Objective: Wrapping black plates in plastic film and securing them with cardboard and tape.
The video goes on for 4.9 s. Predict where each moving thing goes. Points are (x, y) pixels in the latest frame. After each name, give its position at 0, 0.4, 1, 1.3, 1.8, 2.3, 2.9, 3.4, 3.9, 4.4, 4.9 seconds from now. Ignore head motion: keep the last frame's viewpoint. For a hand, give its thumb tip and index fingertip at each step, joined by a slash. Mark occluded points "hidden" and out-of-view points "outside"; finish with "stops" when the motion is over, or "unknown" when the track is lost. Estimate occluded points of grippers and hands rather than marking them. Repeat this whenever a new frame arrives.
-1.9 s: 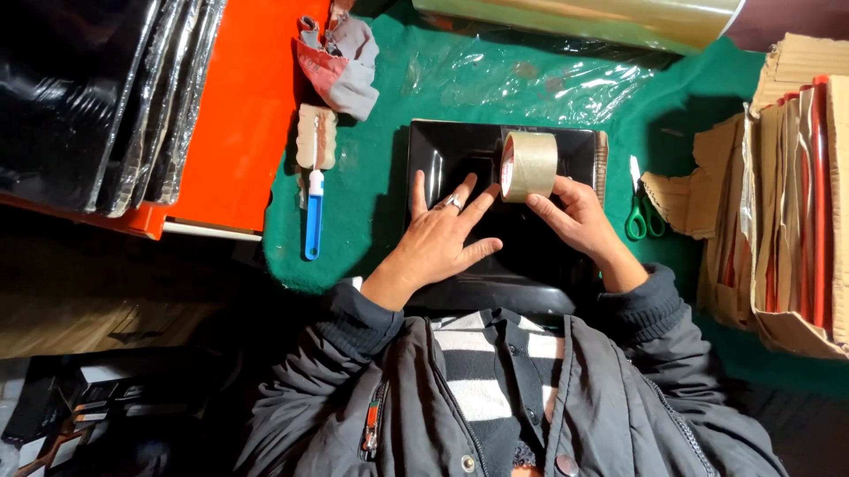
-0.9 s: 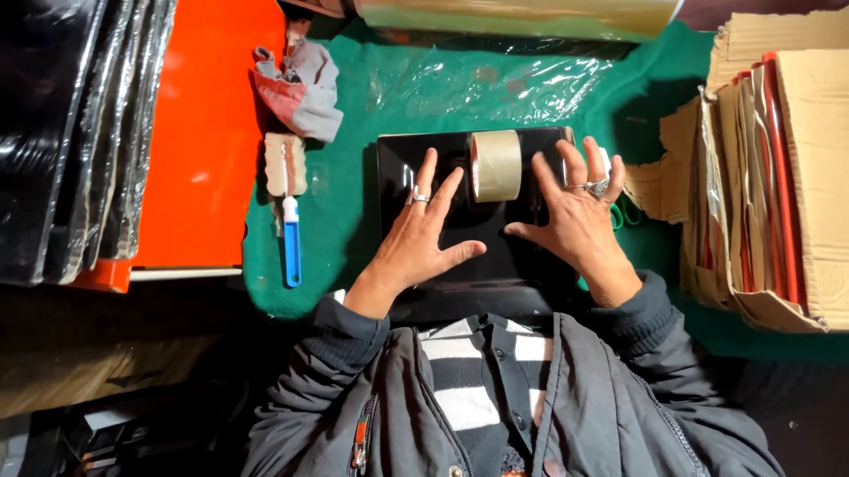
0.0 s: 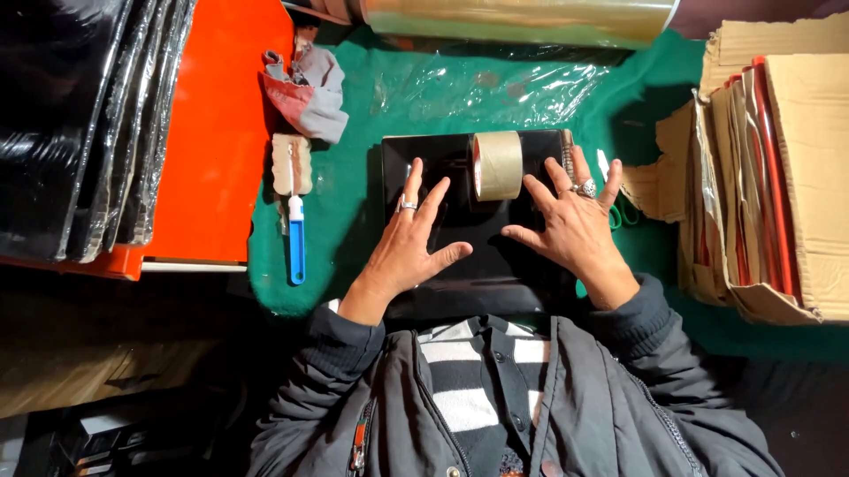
left hand: (471, 250)/(445, 176) (467, 249)/(441, 176) (457, 250)/(425, 181) (441, 252)/(401, 172) (448, 241)/(438, 202) (448, 243)/(437, 203) (459, 252)/(451, 200) (443, 251)/(418, 186) (443, 249)/(416, 184) (445, 252)/(418, 187) (452, 253)/(426, 187)
right hand: (504, 231)/(530, 178) (510, 226)/(531, 176) (515, 236)/(547, 162) (514, 233)/(546, 161) (510, 232)/(540, 161) (509, 234)/(539, 163) (508, 236)/(539, 164) (504, 246)/(540, 160) (504, 241)/(526, 184) stops

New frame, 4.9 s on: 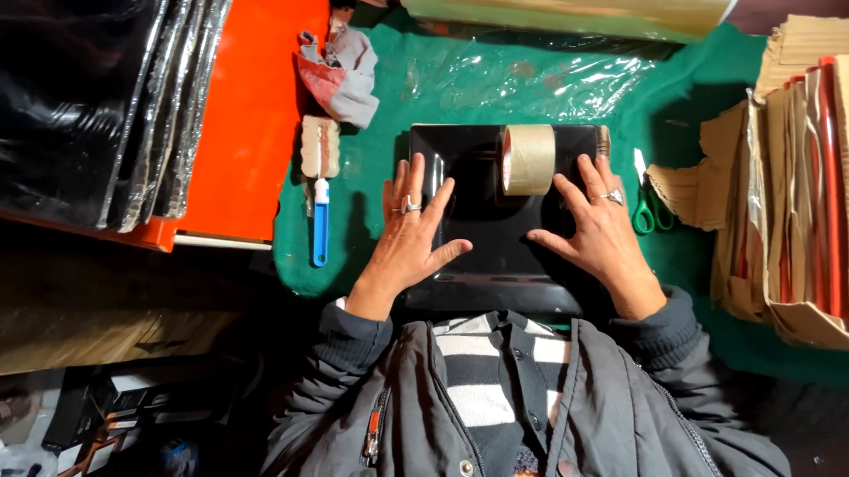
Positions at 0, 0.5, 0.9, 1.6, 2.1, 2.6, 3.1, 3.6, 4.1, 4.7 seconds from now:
roll of clear packing tape: (528, 160) (528, 160) (520, 162) (522, 174) (519, 171) (521, 173) (520, 171) (503, 157) (512, 165) (499, 155)
green-handled scissors: (646, 196) (646, 196) (646, 196) (646, 196) (646, 196) (638, 190) (631, 184) (633, 207) (591, 150) (553, 145)
left hand: (472, 246)/(449, 177) (507, 227)/(493, 166) (508, 198)/(496, 189) (510, 206)/(493, 202) (508, 207)/(493, 200) (506, 209)/(493, 200) (512, 208)/(499, 197) (486, 179)/(489, 175) (499, 192)/(497, 190) (481, 173)/(484, 173)
right hand: (530, 237)/(557, 178) (525, 211)/(531, 166) (531, 204)/(532, 196) (562, 186)/(550, 187) (501, 140)/(525, 88) (581, 129)/(577, 115) (647, 201)/(655, 196) (665, 217)/(664, 223) (621, 168)/(618, 132) (582, 140)/(565, 120)

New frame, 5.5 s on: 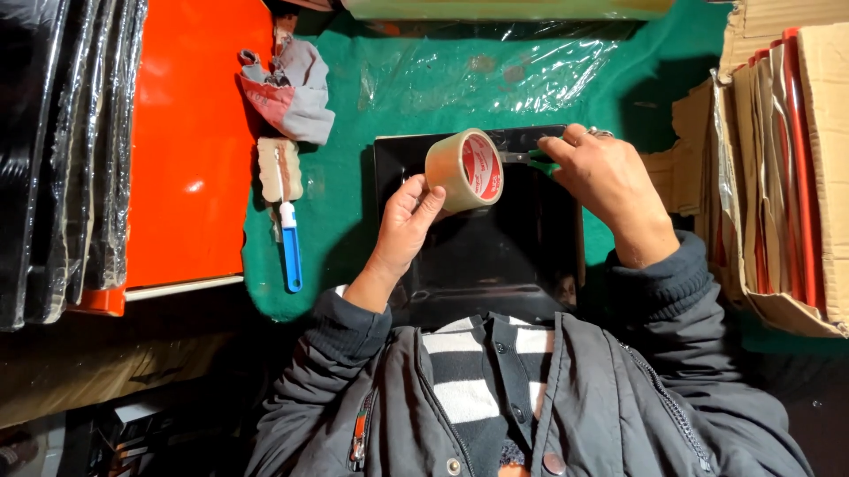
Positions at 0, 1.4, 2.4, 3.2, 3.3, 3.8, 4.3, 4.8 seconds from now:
roll of clear packing tape: (464, 171) (337, 178) (342, 176) (345, 177) (342, 177) (320, 187) (313, 177) (313, 177)
green-handled scissors: (528, 158) (609, 140) (611, 158) stops
black square plate with cardboard backing: (479, 225) (479, 225) (479, 225) (479, 225) (479, 225) (479, 225) (479, 225) (472, 193)
left hand: (439, 190)/(449, 184) (357, 209)/(344, 208) (358, 207)/(343, 199) (360, 212)/(348, 208) (357, 214)/(347, 210) (353, 224)/(345, 196) (386, 266)/(374, 245) (386, 236)/(376, 228)
right hand: (560, 170)/(545, 145) (626, 162)/(629, 155) (520, 173)/(493, 146) (515, 158)/(499, 146) (527, 165)/(522, 163) (588, 214)/(601, 180) (566, 276)/(602, 222) (565, 233)/(578, 209)

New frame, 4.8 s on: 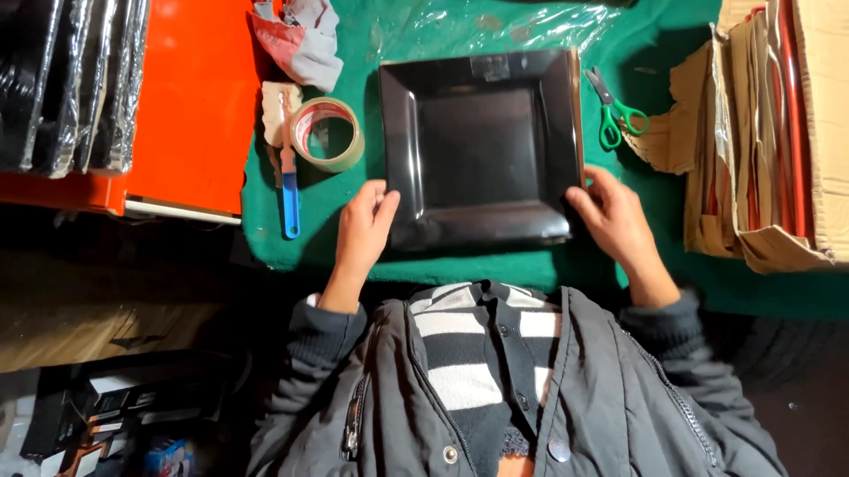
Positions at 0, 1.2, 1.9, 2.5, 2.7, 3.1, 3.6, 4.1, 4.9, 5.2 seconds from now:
roll of clear packing tape: (326, 134) (326, 134) (334, 131) (483, 208) (496, 197) (485, 211) (504, 234) (480, 253) stops
black square plate with cardboard backing: (482, 150) (483, 128) stops
left hand: (396, 195)/(385, 190) (408, 216)/(392, 196) (349, 173)/(337, 147) (448, 237)/(461, 226) (450, 234)/(448, 209) (469, 198)/(463, 189) (462, 212)/(456, 201) (476, 216)/(468, 205) (487, 200)/(483, 185) (480, 197)/(476, 183)
right hand: (569, 194)/(581, 173) (522, 227)/(500, 209) (522, 230)/(509, 217) (516, 230)/(500, 197) (508, 238)/(502, 219) (499, 255)/(493, 232) (511, 260)/(525, 243) (491, 292)/(486, 273) (623, 123)/(623, 120) (633, 127)/(635, 132)

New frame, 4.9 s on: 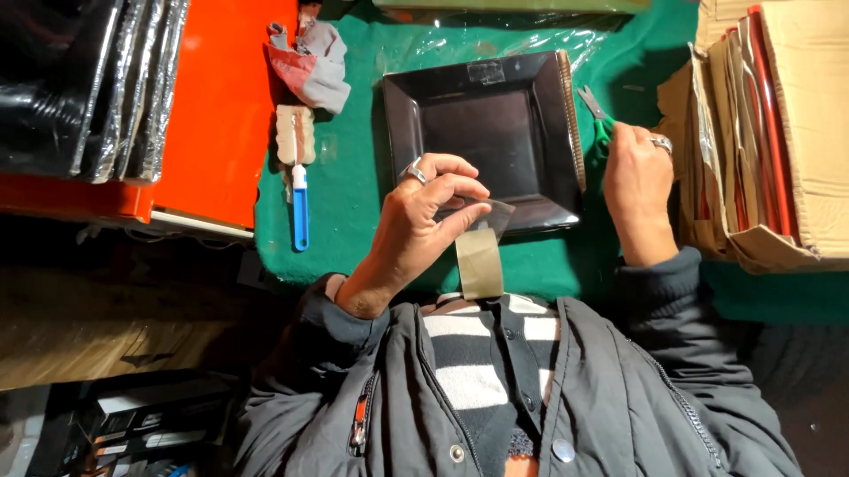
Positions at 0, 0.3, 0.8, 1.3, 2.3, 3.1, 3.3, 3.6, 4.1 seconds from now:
roll of clear packing tape: (479, 264) (478, 263) (478, 265) (477, 265) (482, 267) (481, 265) (482, 265) (483, 265) (464, 255)
green-handled scissors: (598, 119) (599, 131) (538, 255) (518, 246) (617, 173) (594, 182) stops
cut strip of clear tape: hidden hidden hidden (467, 214) (461, 151) (464, 154) (461, 152) (480, 153) (459, 148)
left hand: (486, 209)/(481, 195) (479, 207)/(475, 193) (476, 210)/(470, 199) (452, 206)/(443, 200) (478, 266)/(448, 177) (481, 277)/(455, 178) (485, 280)/(461, 179) (487, 283)/(467, 179) (474, 295)/(435, 182)
right hand: (615, 141)/(615, 138) (626, 144)/(628, 149) (557, 279)/(553, 225) (554, 268)/(537, 238) (623, 208)/(647, 184) (506, 274)/(505, 220) (498, 272)/(498, 218) (500, 276)/(497, 221) (513, 280)/(512, 224)

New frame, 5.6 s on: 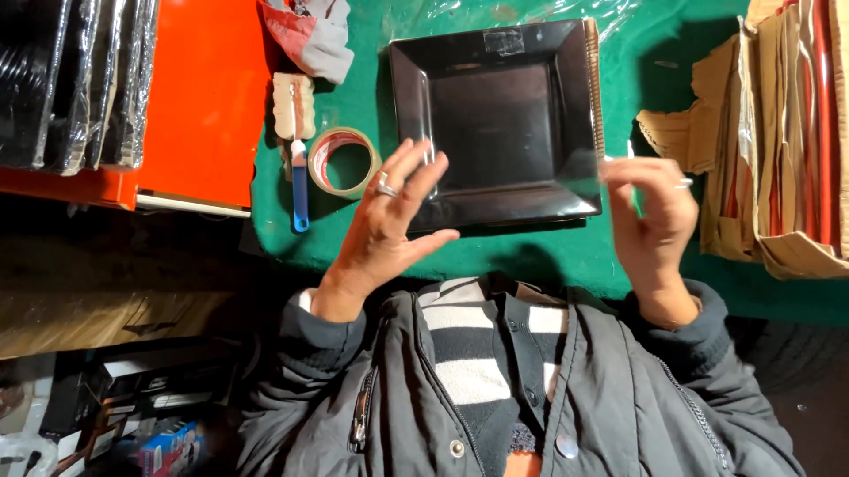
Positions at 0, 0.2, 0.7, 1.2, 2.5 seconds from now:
black square plate with cardboard backing: (495, 126) (495, 126) (501, 125) (554, 183) (548, 126)
cut strip of clear tape: (581, 166) (662, 94) (563, 132) (724, 3) (561, 52)
left hand: (453, 239)/(441, 162) (442, 247)/(455, 193) (469, 213)/(482, 192) (467, 179)/(494, 145) (523, 89)/(495, 19)
right hand: (601, 187)/(611, 173) (586, 204)/(617, 151) (538, 204)/(540, 171) (620, 189)/(666, 127) (592, 107)/(696, 13)

